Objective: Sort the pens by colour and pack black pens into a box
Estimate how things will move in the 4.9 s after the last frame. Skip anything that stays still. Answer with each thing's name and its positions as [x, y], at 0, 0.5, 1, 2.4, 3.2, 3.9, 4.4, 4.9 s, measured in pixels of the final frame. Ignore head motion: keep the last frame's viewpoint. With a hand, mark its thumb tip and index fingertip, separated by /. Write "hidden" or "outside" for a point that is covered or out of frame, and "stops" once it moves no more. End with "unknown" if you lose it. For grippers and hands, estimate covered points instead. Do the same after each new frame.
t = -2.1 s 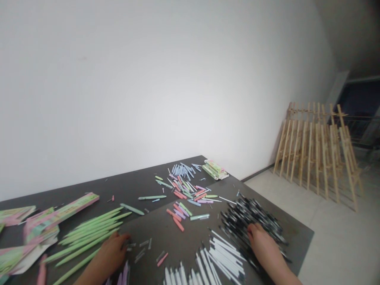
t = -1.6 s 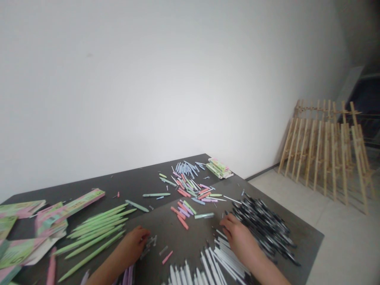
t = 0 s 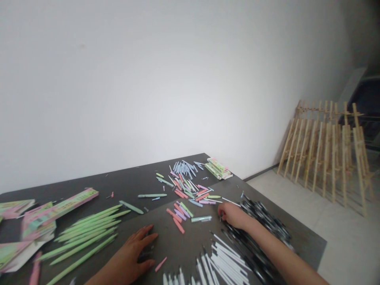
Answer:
left hand: [149, 264]/[157, 236] [143, 259]/[154, 241] [147, 263]/[155, 241] [140, 217]/[150, 214] [142, 213]/[150, 212] [144, 202]/[145, 202] unknown
right hand: [225, 220]/[220, 218] [224, 217]/[219, 217] [211, 229]/[208, 229] [156, 202]/[152, 202] [160, 184]/[160, 182] [163, 180]/[162, 181] [159, 182]/[162, 180] unknown

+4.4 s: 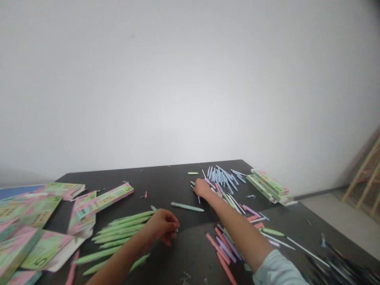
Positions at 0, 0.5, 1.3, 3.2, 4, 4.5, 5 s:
pink and green pen box: [105, 200] [105, 200] [105, 200] [105, 200] [99, 205] [69, 208] [69, 208]

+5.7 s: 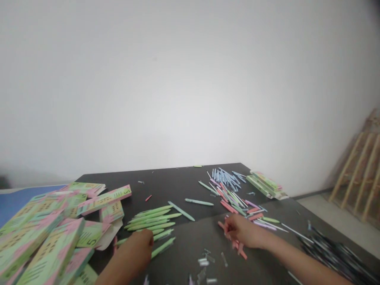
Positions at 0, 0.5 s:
left hand: [145, 245]/[152, 250] [166, 256]/[175, 259]
right hand: [230, 239]/[226, 239] [223, 239]/[218, 242]

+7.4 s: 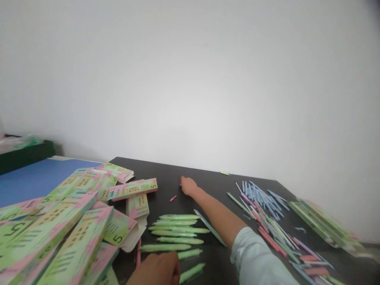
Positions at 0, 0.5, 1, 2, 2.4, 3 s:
right hand: [182, 187]/[182, 185] outside outside outside outside outside

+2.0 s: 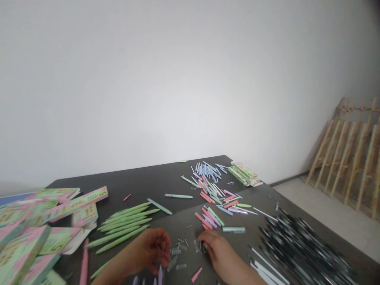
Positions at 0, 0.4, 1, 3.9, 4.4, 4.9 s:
short light green pen part: [182, 162] [182, 162] [182, 162] [182, 162] [163, 175] hidden
left hand: [162, 260]/[168, 250] [158, 245]/[152, 247] [155, 262]/[163, 256] unknown
right hand: [206, 243]/[198, 247] [207, 240]/[199, 235] [211, 236]/[203, 233] [174, 161]/[172, 160] [159, 177]/[163, 175] [127, 237]/[132, 231]

